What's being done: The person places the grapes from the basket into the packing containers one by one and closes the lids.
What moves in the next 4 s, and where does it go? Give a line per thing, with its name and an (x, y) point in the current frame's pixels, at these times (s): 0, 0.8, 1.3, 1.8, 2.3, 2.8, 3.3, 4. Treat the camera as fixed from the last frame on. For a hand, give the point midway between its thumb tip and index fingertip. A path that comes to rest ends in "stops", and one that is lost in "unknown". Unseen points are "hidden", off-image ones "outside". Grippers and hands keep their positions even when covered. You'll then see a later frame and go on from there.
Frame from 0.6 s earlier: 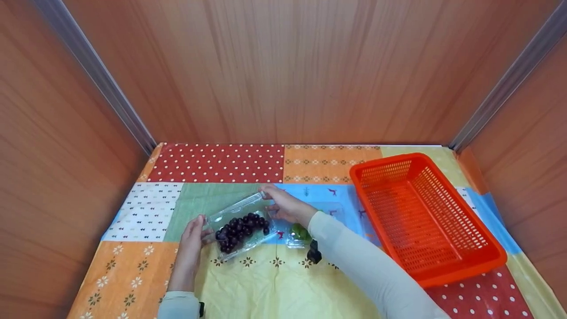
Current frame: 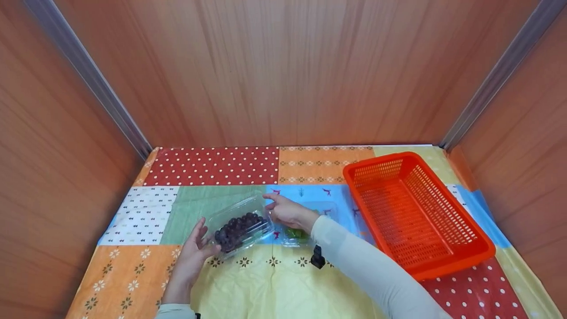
left hand: (207, 232) (207, 238) (204, 240) (210, 244) stops

